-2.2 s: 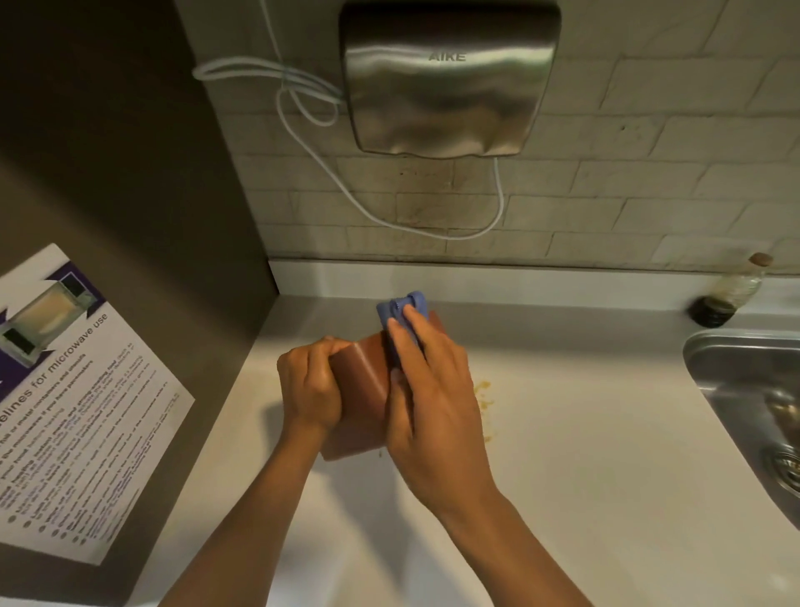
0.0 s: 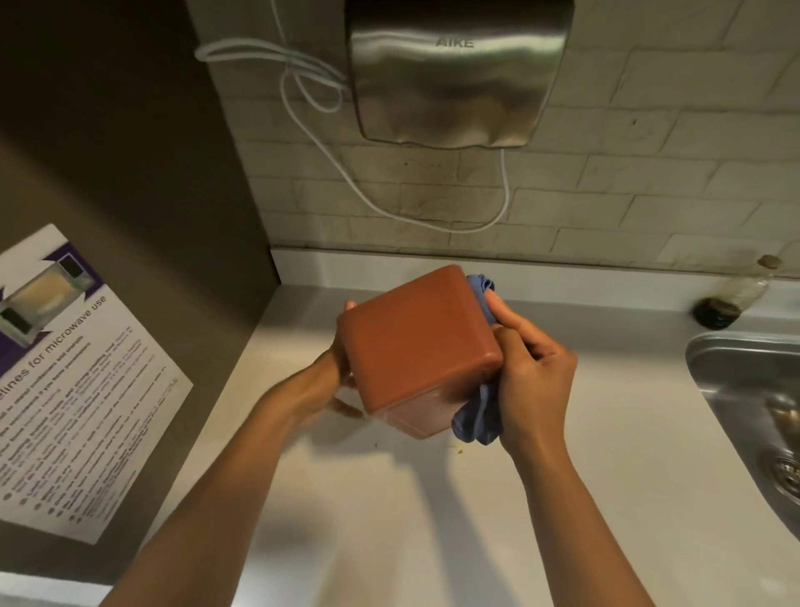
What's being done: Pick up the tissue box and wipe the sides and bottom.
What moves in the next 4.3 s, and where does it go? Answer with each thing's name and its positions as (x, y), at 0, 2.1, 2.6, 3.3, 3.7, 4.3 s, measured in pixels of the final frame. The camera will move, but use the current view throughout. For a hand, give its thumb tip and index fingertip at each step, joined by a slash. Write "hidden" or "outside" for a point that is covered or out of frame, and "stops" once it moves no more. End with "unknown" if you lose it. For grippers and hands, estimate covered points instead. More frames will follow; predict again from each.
brown tissue box with yellow wooden lid: (419, 350) (410, 390) (426, 372) (425, 404) (433, 399) (422, 401)
blue cleaning cloth: (482, 382) (420, 274) (512, 356) (485, 353) (485, 348) (526, 392)
left hand: (350, 315)/(384, 329) (389, 365)/(404, 347) (414, 379)/(394, 306) (416, 407)/(402, 336) (423, 405)/(402, 332) (408, 407)/(408, 328)
right hand: (498, 331)/(487, 298) (470, 313)/(431, 273) (500, 298)/(467, 271) (477, 326)/(446, 301) (478, 312)/(445, 288) (494, 322)/(484, 297)

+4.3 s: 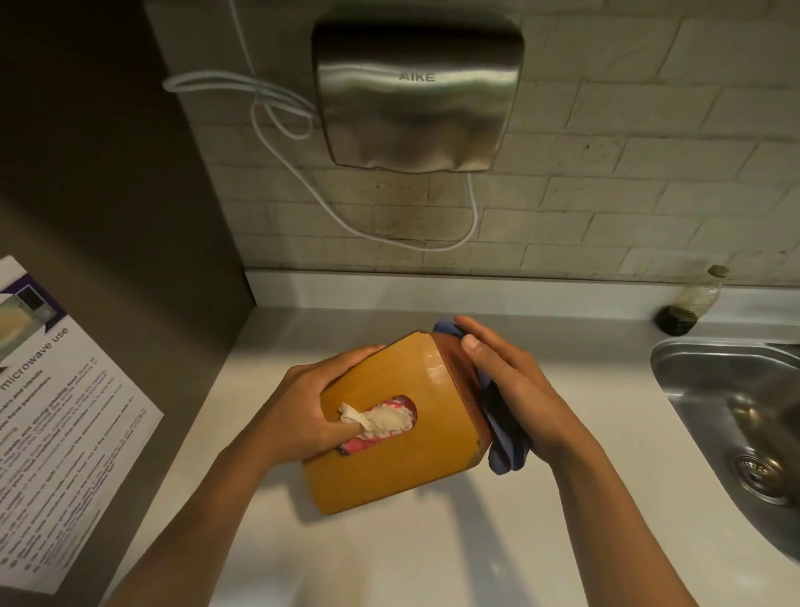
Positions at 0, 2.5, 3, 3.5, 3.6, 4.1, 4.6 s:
brown tissue box with yellow wooden lid: (395, 421) hidden hidden (394, 436) (395, 439) (388, 425) (373, 403)
blue cleaning cloth: (495, 407) (394, 300) (393, 349) (495, 404) (504, 416) (496, 397) (433, 358)
right hand: (461, 340)/(452, 315) (417, 328)/(395, 308) (416, 375)/(400, 350) (482, 328)/(461, 333) (480, 339)/(459, 349) (487, 339)/(468, 328) (435, 379)/(426, 357)

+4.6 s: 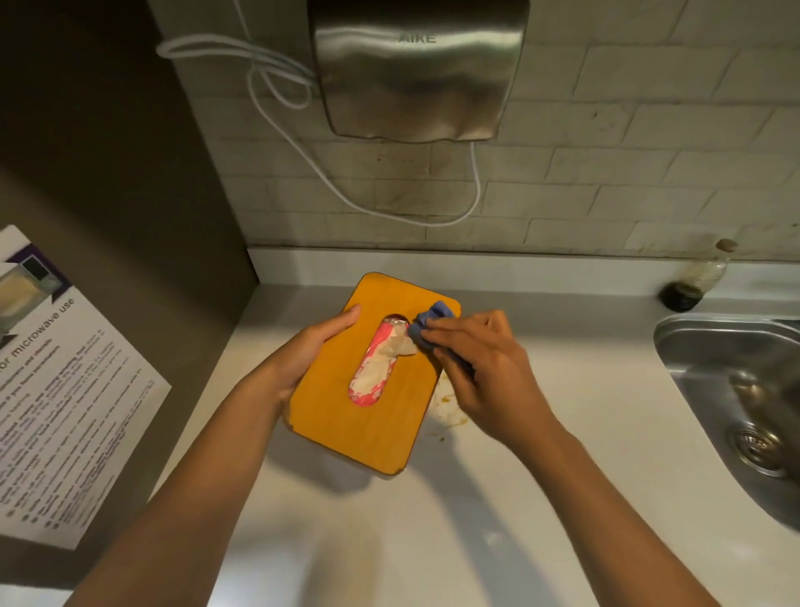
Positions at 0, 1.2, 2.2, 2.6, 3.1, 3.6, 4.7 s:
brown tissue box with yellow wooden lid: (374, 373) (369, 352) (384, 328) (391, 338) (398, 341) (408, 351) (401, 342)
blue cleaning cloth: (432, 328) (375, 395) (351, 389) (340, 350) (356, 332) (374, 299) (371, 280)
left hand: (359, 312)/(386, 333) (354, 295)/(381, 318) (353, 278)/(351, 278) (312, 295)/(362, 300) (369, 379)/(367, 318) (378, 379)/(369, 310) (374, 352)/(354, 296)
right hand: (435, 347)/(425, 327) (385, 421)/(367, 396) (359, 416)/(341, 392) (345, 380)/(334, 349) (361, 345)/(344, 318) (381, 326)/(362, 304) (369, 306)/(361, 278)

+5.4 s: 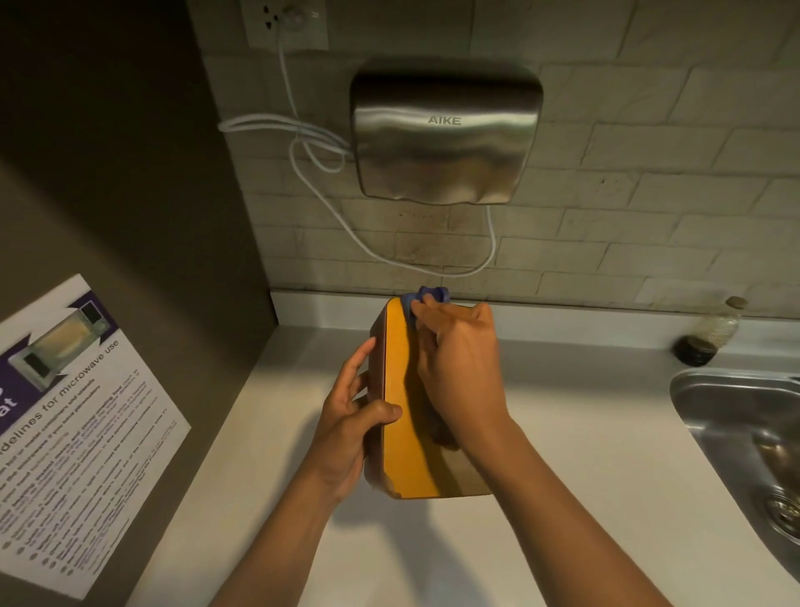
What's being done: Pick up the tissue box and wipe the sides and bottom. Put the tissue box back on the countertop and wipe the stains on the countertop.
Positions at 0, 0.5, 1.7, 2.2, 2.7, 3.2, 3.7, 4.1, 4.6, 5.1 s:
brown tissue box with yellow wooden lid: (428, 398) (420, 399) (437, 401) (424, 399) (383, 396) (364, 422) (388, 438) (385, 434) (369, 423) (360, 420)
blue cleaning cloth: (425, 307) (466, 335) (421, 298) (480, 339) (464, 473) (479, 501) (476, 513) (480, 505) (480, 510) (473, 509)
left hand: (403, 411)/(379, 343) (389, 412)/(365, 348) (398, 407)/(383, 344) (386, 409)/(373, 347) (342, 392)/(339, 358) (324, 413)/(344, 404) (352, 424)/(360, 409) (353, 415)/(361, 402) (343, 424)/(349, 420) (369, 427)/(336, 430)
right hand: (425, 333)/(419, 312) (470, 333)/(462, 322) (419, 341)/(408, 309) (473, 322)/(464, 297) (448, 427)/(442, 399) (483, 437)/(475, 417) (481, 455)/(471, 436) (486, 452)/(477, 433) (486, 456)/(477, 438) (478, 454)/(468, 434)

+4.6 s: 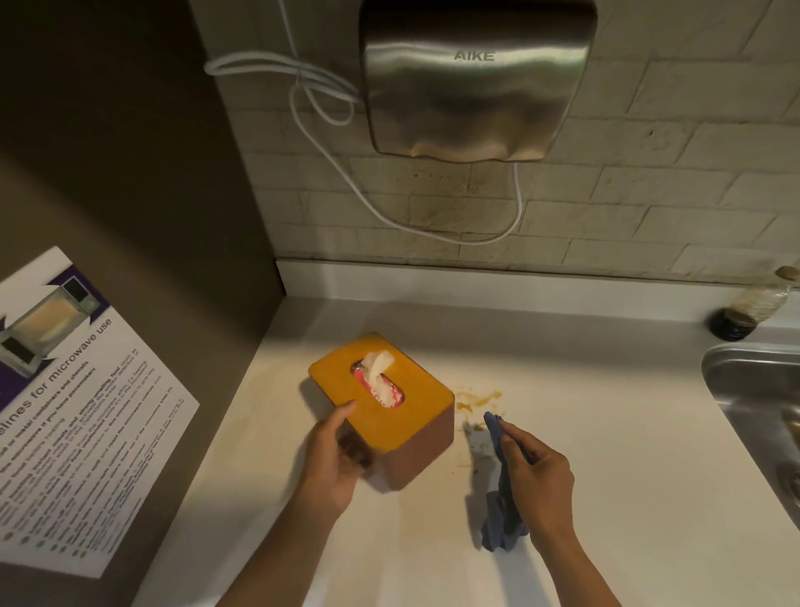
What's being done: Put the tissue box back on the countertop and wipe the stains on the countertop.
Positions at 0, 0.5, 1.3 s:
left hand: (357, 404)/(362, 398) (383, 408)/(349, 408) (385, 415)/(364, 423)

